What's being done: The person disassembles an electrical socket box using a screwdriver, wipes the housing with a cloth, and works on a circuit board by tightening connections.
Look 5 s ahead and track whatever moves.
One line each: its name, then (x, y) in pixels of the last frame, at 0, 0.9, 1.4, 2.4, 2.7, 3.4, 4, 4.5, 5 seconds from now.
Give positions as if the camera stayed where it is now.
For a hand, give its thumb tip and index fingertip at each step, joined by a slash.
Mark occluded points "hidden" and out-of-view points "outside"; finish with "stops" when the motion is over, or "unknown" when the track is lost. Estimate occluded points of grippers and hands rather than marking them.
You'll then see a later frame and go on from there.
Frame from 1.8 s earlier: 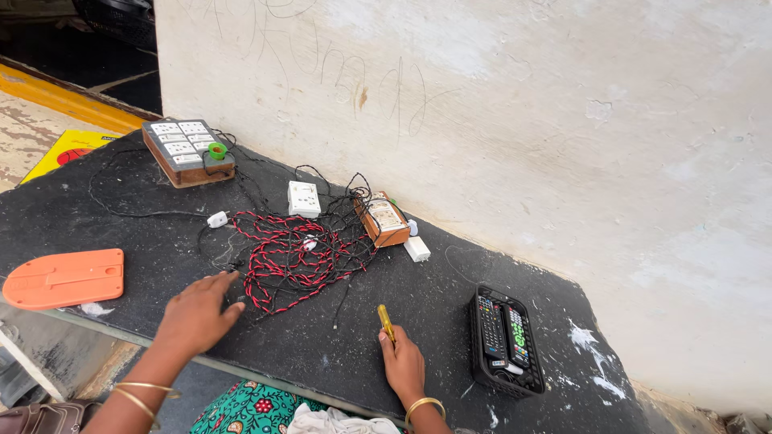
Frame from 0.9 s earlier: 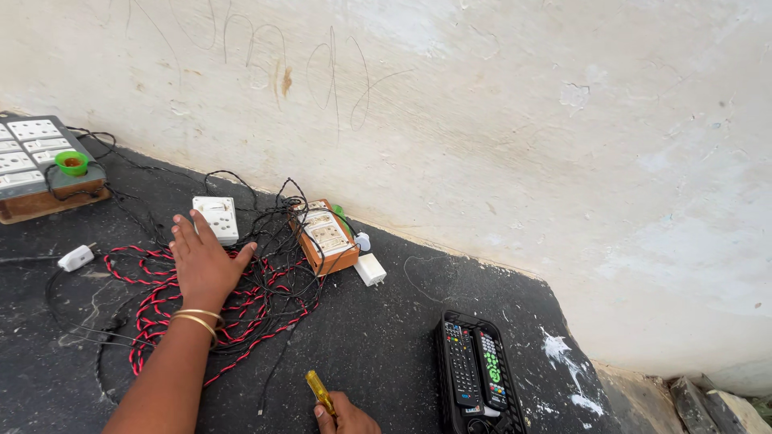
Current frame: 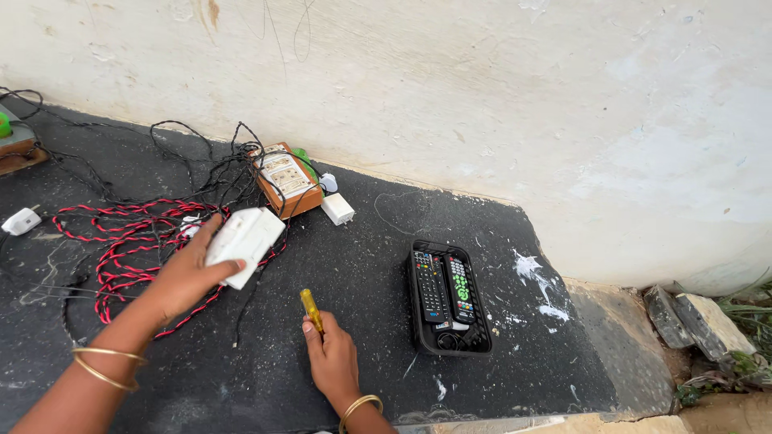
white socket box housing: (245, 247) (290, 377) (288, 374) (290, 386) (292, 388) (294, 379) (288, 379) (285, 378) (280, 370)
white socket faceplate with switch: (241, 236) (286, 370) (285, 365) (286, 379) (289, 380) (294, 394) (283, 399) (279, 407) (292, 418)
yellow-handled screwdriver: (311, 310) (337, 333) (334, 334) (348, 337) (351, 335) (356, 337) (289, 427) (287, 433) outside
left hand: (243, 266)/(214, 216) (283, 425)/(245, 340) (287, 408)/(258, 347) (287, 426)/(262, 356) outside/(250, 337) (274, 432)/(268, 366) outside/(265, 362) outside/(267, 371) (262, 422)/(244, 362)
right hand: (307, 325)/(309, 324) (340, 352)/(348, 332) (340, 348)/(345, 340) (344, 349)/(352, 342) (348, 349)/(348, 342) (352, 349)/(350, 342) outside/(281, 381) outside/(279, 388) (303, 425)/(287, 409)

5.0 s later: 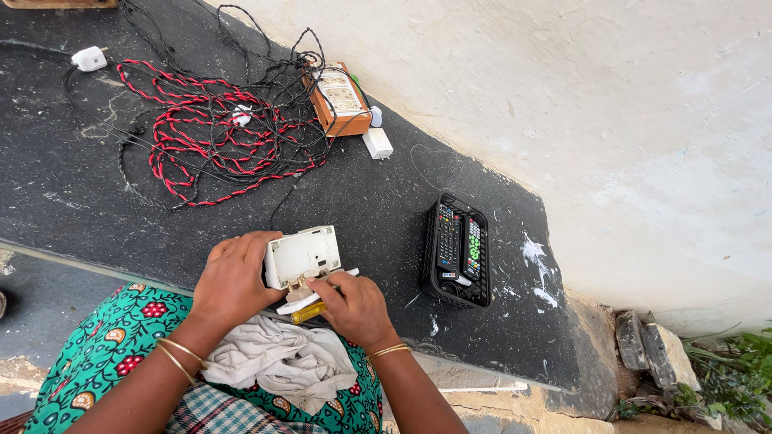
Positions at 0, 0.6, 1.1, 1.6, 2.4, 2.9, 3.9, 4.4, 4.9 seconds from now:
white socket box housing: (303, 254) (298, 247) (288, 235) stops
white socket faceplate with switch: (308, 295) (307, 292) (307, 287) (309, 284) (315, 283) (319, 285) (330, 286) (325, 278) (324, 272)
yellow-handled screwdriver: (309, 312) (309, 327) (313, 322) (316, 318) (398, 292) (377, 271) (378, 274) stops
left hand: (281, 291)/(276, 234) (289, 280)/(268, 217) (276, 269)/(239, 203) (282, 300)/(269, 240) (282, 302)/(289, 277) (284, 306)/(293, 291) (308, 293)/(306, 272) (301, 279)/(299, 273) (304, 283)/(299, 271)
right hand: (316, 304)/(311, 282) (322, 301)/(314, 294) (316, 304)/(312, 292) (321, 302)/(322, 286) (376, 268)/(379, 261) (358, 259)/(364, 253) (360, 263)/(365, 256) stops

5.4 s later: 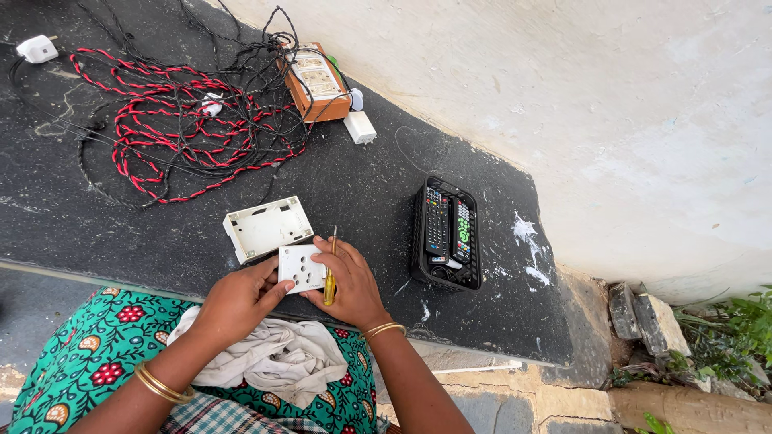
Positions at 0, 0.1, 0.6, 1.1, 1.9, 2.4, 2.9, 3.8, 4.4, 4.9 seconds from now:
white socket box housing: (268, 228) (268, 228) (268, 228) (268, 228) (268, 228) (266, 225) (264, 219) (286, 257) (279, 242) (261, 225)
white socket faceplate with switch: (304, 268) (305, 267) (301, 263) (306, 264) (340, 234) (337, 233) (334, 236) (356, 234) (347, 231) (351, 241)
yellow-handled screwdriver: (329, 285) (330, 283) (317, 288) (338, 290) (359, 243) (359, 239) (359, 240) (368, 239) (358, 245) (304, 296)
left hand: (290, 285)/(289, 259) (290, 285)/(291, 256) (283, 289)/(279, 250) (289, 291)/(284, 246) (257, 273)/(210, 201) (254, 268)/(215, 200) (252, 252)/(210, 186) (257, 286)/(258, 218) (244, 271)/(241, 210) (231, 260)/(217, 203)
right hand: (300, 296)/(313, 257) (303, 295)/(317, 259) (297, 291)/(315, 257) (302, 291)/(321, 257) (323, 257)/(358, 234) (323, 257)/(356, 233) (322, 255)/(354, 237) (343, 248)/(375, 235) (343, 249)/(360, 229) (285, 292)/(286, 272)

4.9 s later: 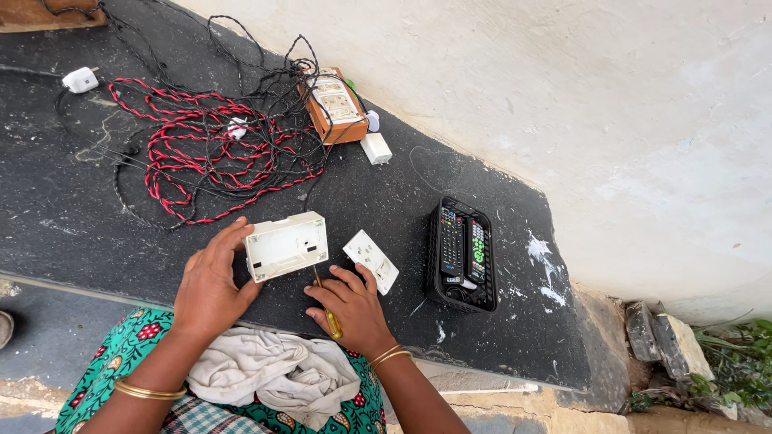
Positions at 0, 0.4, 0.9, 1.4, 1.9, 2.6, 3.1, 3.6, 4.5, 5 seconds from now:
white socket box housing: (286, 246) (290, 248) (280, 244) (273, 265) (299, 330) (261, 302) (274, 319) (259, 315) (308, 311) (295, 297)
yellow-handled screwdriver: (332, 321) (321, 296) stops
white cloth: (274, 373) (274, 373) (257, 371) (273, 350) (285, 377) (252, 382) (271, 346) (259, 347) (327, 358) (286, 324)
left hand: (257, 280)/(247, 225) (257, 280)/(249, 229) (254, 282)/(239, 230) (250, 303)/(239, 249) (304, 364)/(290, 282) (220, 276)/(254, 243) (241, 281)/(293, 277) (216, 274)/(272, 267) (247, 294)/(282, 293) (223, 286)/(265, 288)
right hand: (307, 312)/(308, 293) (339, 291)/(320, 265) (291, 400)/(316, 378) (313, 308)/(311, 301) (326, 299)/(325, 294) (280, 357)/(284, 345) outside/(262, 338) (250, 421)/(268, 368) (374, 267)/(357, 266) (279, 354)/(272, 349)

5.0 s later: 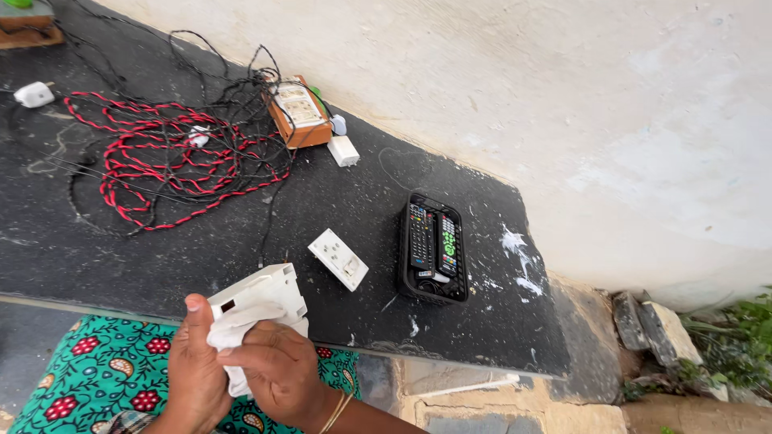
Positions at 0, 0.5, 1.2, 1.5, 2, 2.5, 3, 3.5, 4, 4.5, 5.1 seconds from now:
white socket box housing: (257, 304) (206, 257) (266, 270) (261, 267) (261, 267) (238, 254) (220, 255) (181, 255) (167, 274) (165, 282) (163, 281)
white socket faceplate with switch: (338, 259) (338, 259) (338, 259) (338, 259) (345, 270) (345, 257) (337, 247) (260, 254) (236, 277) (234, 281) (230, 284)
white cloth: (251, 332) (232, 387) (188, 380) (204, 410) stops
left hand: (189, 299)/(235, 300) (203, 279)/(206, 282) (241, 303)/(238, 276) (281, 241)/(266, 209) (220, 280)/(197, 246) (255, 309)/(228, 233) (251, 321)/(233, 238) (231, 314)/(229, 226) (230, 316)/(232, 225) (233, 320)/(230, 228) (232, 325)/(227, 227)
right hand: (237, 358)/(229, 354) (224, 381)/(212, 383) (183, 431)/(167, 411) (196, 429)/(183, 414) (341, 298)/(374, 257) (356, 279)/(364, 261) (379, 264)/(358, 252) (296, 290)/(318, 255) (277, 316)/(296, 275) (276, 312)/(294, 277) (274, 322)/(291, 266)

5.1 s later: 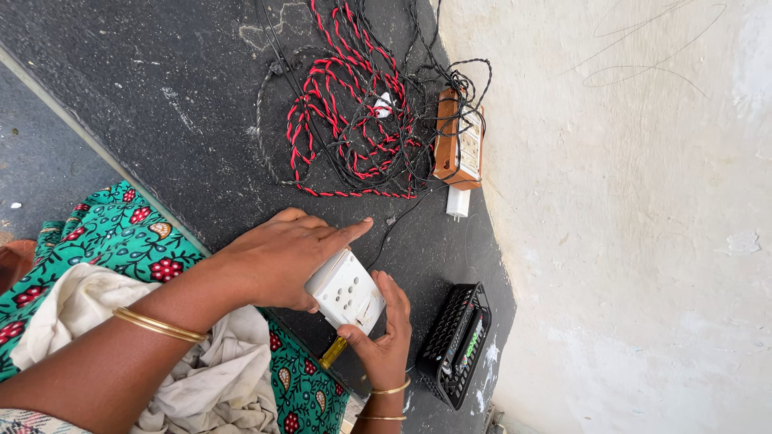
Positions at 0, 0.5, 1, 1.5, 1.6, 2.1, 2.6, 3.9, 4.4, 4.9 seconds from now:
white socket box housing: (323, 274) (319, 279) (324, 279) (326, 285) (327, 285) (385, 291) (434, 335) (459, 371) (466, 386) (465, 381)
white socket faceplate with switch: (351, 295) (346, 299) (345, 295) (349, 298) (350, 298) (364, 276) (372, 276) stops
left hand: (306, 317)/(371, 217) (305, 320)/(370, 220) (304, 316)/(372, 221) (306, 319)/(375, 232) (306, 318)/(376, 241) (322, 286)/(370, 213) (325, 282)/(357, 211) (325, 270)/(341, 239) stops
right hand: (335, 333)/(375, 279) (330, 323)/(370, 277) (330, 321)/(371, 277) (338, 330)/(374, 277) (336, 334)/(382, 273) (342, 326)/(398, 281) (354, 324)/(403, 282) (345, 319)/(395, 288) (353, 325)/(401, 295) (347, 321)/(405, 287)

